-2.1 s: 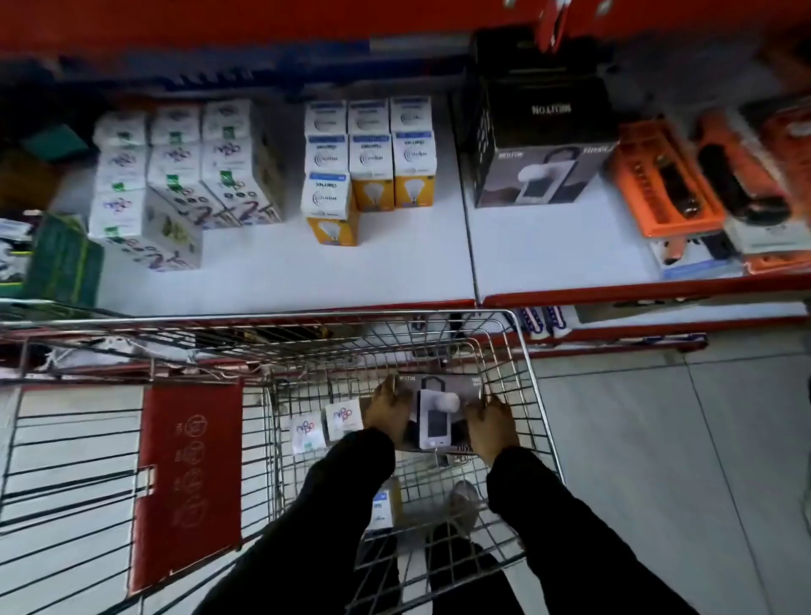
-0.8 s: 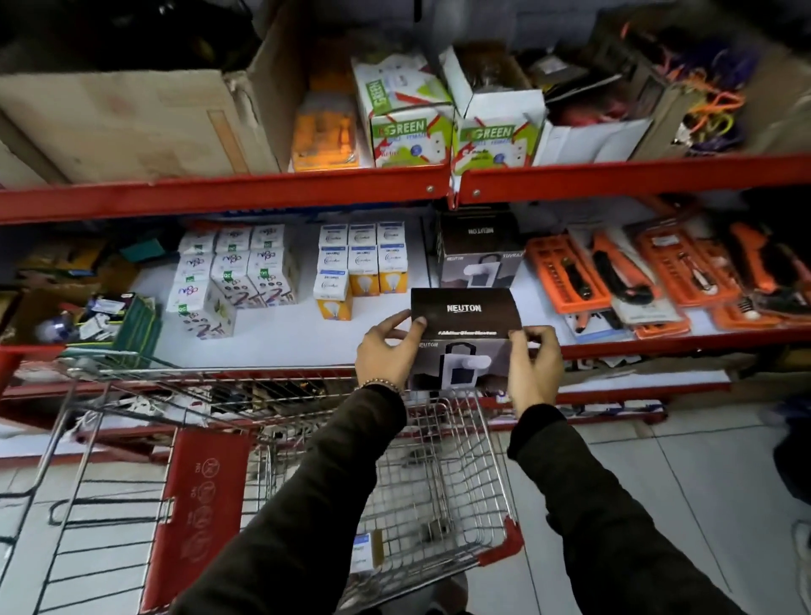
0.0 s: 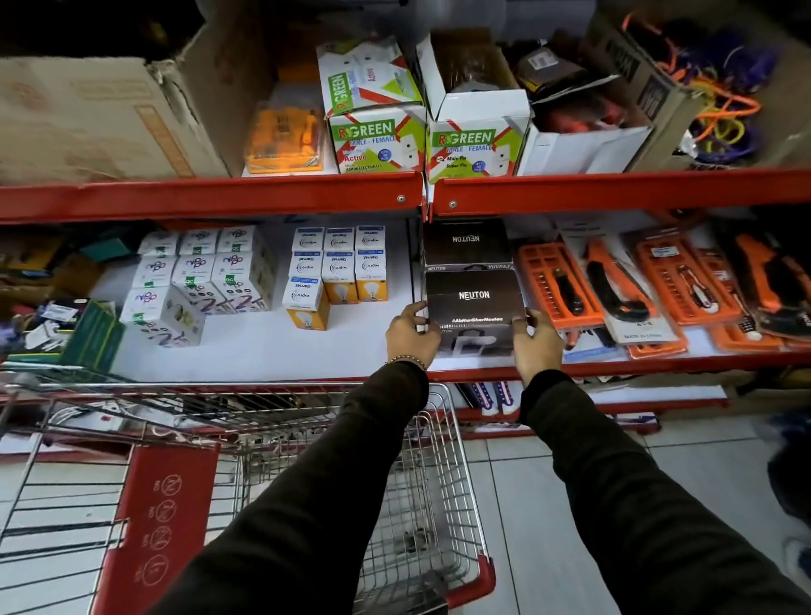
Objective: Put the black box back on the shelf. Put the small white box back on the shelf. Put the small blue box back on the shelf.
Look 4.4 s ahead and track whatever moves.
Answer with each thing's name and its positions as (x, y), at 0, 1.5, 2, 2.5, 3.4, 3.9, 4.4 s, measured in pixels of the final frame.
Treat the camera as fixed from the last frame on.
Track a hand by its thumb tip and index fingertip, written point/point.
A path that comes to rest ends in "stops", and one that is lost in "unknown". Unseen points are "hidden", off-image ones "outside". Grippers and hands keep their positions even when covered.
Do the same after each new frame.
small white Nigo bulb box: hidden (279, 493) (239, 473) (178, 364) (199, 319) (192, 318) (192, 318)
small white Nigo bulb box: hidden (305, 486) (277, 470) (227, 366) (232, 316) stops
left hand: (433, 325)/(424, 306) (270, 509)/(280, 474) (231, 501)/(235, 442) (164, 389)/(161, 337) (170, 333)/(190, 296) (222, 442)/(224, 406) (284, 582)/(297, 523)
right hand: (518, 318)/(525, 312) (307, 502)/(306, 463) (250, 510)/(272, 445) (202, 407)/(211, 345) (231, 329)/(217, 300) (257, 435)/(252, 394) (316, 581)/(320, 528)

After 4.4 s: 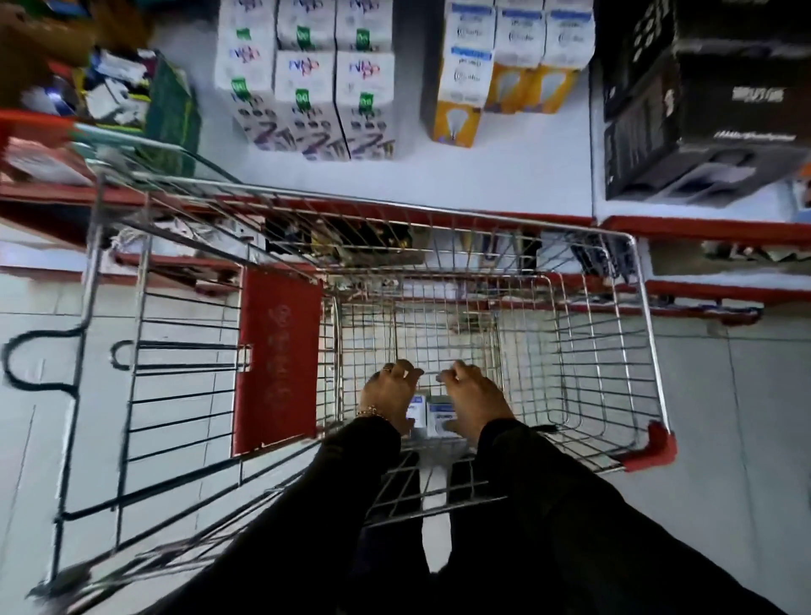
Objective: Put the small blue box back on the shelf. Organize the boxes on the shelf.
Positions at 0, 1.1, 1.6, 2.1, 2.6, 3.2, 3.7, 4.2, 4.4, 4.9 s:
small blue, white and yellow bulb box: (416, 412) (454, 323) (559, 142) (533, 100) (518, 103) (512, 99) (515, 93) stops
small blue, white and yellow bulb box: (441, 417) (500, 331) (621, 141) (572, 92) (569, 103) (569, 88) (565, 91) (572, 83) stops
left hand: (411, 420)/(417, 369) (443, 333)/(450, 300) (539, 168)/(561, 101) (511, 106)/(532, 56) (511, 104)/(444, 135) (501, 91)/(453, 111) unknown
right hand: (446, 424)/(444, 376) (482, 370)/(494, 305) (603, 191)/(618, 101) (579, 115)/(573, 60) (581, 103)/(563, 134) (564, 100)/(556, 109) (568, 99)/(560, 120) (573, 92)/(564, 118) (561, 113)/(548, 139) (385, 82)/(396, 96)

